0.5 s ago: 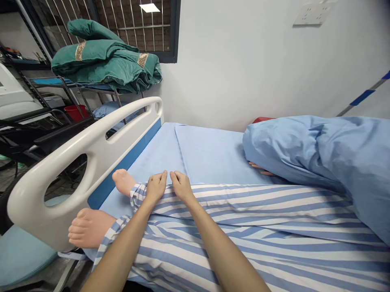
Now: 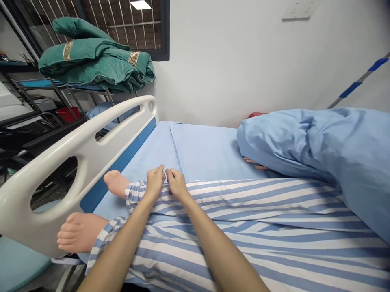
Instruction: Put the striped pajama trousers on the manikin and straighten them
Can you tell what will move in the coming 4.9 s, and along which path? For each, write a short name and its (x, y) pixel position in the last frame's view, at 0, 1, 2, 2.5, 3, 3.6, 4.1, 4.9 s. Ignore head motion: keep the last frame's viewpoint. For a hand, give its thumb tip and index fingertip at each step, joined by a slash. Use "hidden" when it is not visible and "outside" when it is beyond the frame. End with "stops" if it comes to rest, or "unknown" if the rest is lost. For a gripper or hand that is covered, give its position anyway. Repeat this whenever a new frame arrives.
blue and white striped pajama trousers: (233, 222) (234, 223) (227, 220) (223, 221) (225, 220) (242, 221) (244, 219) (244, 227)
left hand: (162, 167)/(161, 179) (167, 173)/(165, 184) (178, 172)/(181, 180) (179, 173)/(182, 181) (180, 173)/(182, 181) (181, 167)/(182, 177) (193, 166)/(193, 174) (198, 169)/(195, 176)

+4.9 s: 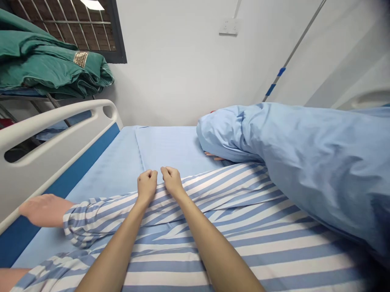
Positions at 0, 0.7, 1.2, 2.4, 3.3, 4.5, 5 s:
blue and white striped pajama trousers: (198, 222) (211, 214) (212, 217) (214, 215) (227, 214) (233, 217) (234, 217)
left hand: (155, 172)/(152, 181) (169, 168)/(171, 178) (171, 167)/(172, 178) (187, 166)/(191, 174) (196, 155)/(198, 164) (207, 162)/(207, 170) (220, 159)/(223, 167)
right hand: (163, 168)/(166, 178) (172, 163)/(175, 172) (177, 162)/(182, 171) (191, 159)/(195, 168) (206, 156)/(207, 168) (217, 156)/(219, 167) (227, 152)/(229, 161)

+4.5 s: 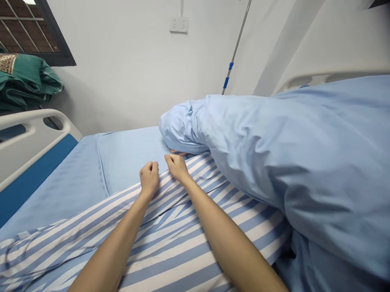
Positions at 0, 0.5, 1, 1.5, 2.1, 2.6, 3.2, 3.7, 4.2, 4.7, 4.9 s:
blue and white striped pajama trousers: (182, 213) (184, 211) (175, 211) (170, 210) (152, 221) (130, 227) (130, 227) (129, 226) (119, 232) (136, 224) (144, 220)
left hand: (156, 162)/(156, 171) (171, 156)/(175, 164) (171, 158)/(175, 164) (147, 164)/(146, 173) (70, 204)/(62, 217) (62, 207)/(57, 220) (54, 203)/(63, 212) (63, 199)/(67, 209) (65, 199)/(67, 210) (71, 196)/(73, 208) (72, 198)/(73, 209)
right hand: (165, 154)/(170, 165) (174, 148)/(177, 158) (182, 140)/(182, 148) (184, 150)/(184, 157) (182, 153)/(184, 160) (56, 186)/(70, 197) (53, 200)/(58, 214) (61, 195)/(65, 206) (51, 191)/(60, 204) (72, 193)/(76, 206) (73, 191)/(77, 205)

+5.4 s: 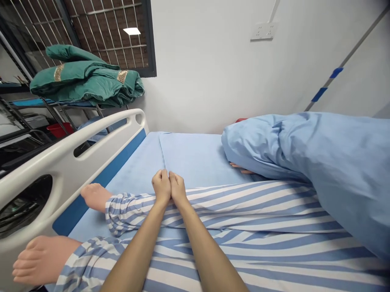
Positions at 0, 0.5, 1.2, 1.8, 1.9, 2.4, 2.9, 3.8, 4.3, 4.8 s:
blue and white striped pajama trousers: (222, 227) (215, 229) (223, 230) (223, 230) (220, 230) (216, 230) (231, 231) (227, 231) (235, 232) (236, 233)
left hand: (166, 169)/(166, 180) (164, 176)/(167, 185) (169, 175)/(169, 184) (175, 175)/(175, 184) (175, 175)/(174, 184) (177, 178)/(175, 185) (187, 172)/(184, 180) (193, 176)/(193, 185) (199, 178)/(197, 185) (211, 175)/(213, 183)
right hand: (170, 172)/(169, 183) (167, 173)/(166, 183) (174, 173)/(174, 184) (178, 172)/(178, 182) (178, 172)/(178, 183) (183, 171)/(186, 183) (190, 171)/(190, 183) (198, 164)/(202, 176) (210, 169)/(210, 182) (220, 166)/(221, 178)

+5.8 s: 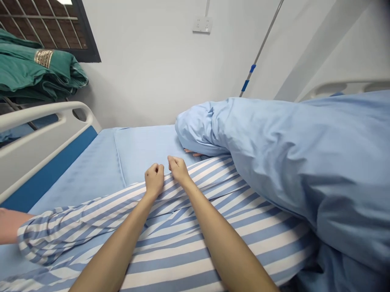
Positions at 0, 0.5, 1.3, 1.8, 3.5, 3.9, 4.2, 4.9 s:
blue and white striped pajama trousers: (182, 211) (183, 209) (181, 210) (194, 208) (203, 209) (194, 220) (197, 213) (192, 212)
left hand: (161, 166)/(160, 174) (170, 162)/(173, 171) (172, 163)/(171, 172) (176, 147)/(181, 157) (197, 144)/(200, 151) (200, 152)/(203, 159) (201, 153)/(203, 159) (151, 167)/(149, 176)
right hand: (169, 155)/(171, 167) (174, 153)/(177, 163) (180, 155)/(184, 166) (189, 149)/(190, 161) (202, 146)/(201, 156) (212, 139)/(209, 148) (220, 137)/(216, 147) (205, 151)/(208, 156)

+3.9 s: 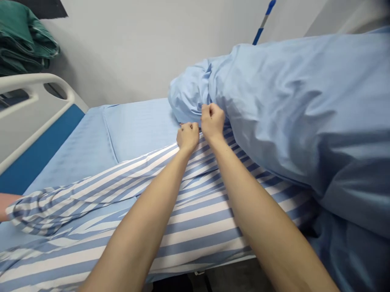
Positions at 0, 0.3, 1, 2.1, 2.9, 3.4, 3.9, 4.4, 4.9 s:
blue and white striped pajama trousers: (186, 192) (190, 186) (183, 185) (138, 196) (144, 192) (137, 194) (129, 198) (140, 195) (144, 192)
left hand: (193, 123)/(197, 130) (194, 123)/(197, 131) (137, 143)/(136, 153) (98, 161)/(95, 171) (75, 167)/(72, 177) (90, 162)/(89, 173) (91, 162)/(97, 170) (90, 161)/(88, 173) (99, 153)/(99, 163)
right hand: (206, 103)/(203, 115) (216, 99)/(211, 113) (199, 120)/(202, 126) (111, 132)/(121, 140) (86, 158)/(94, 169) (86, 157)/(94, 168) (73, 156)/(85, 166) (91, 153)/(98, 165) (96, 150)/(98, 160)

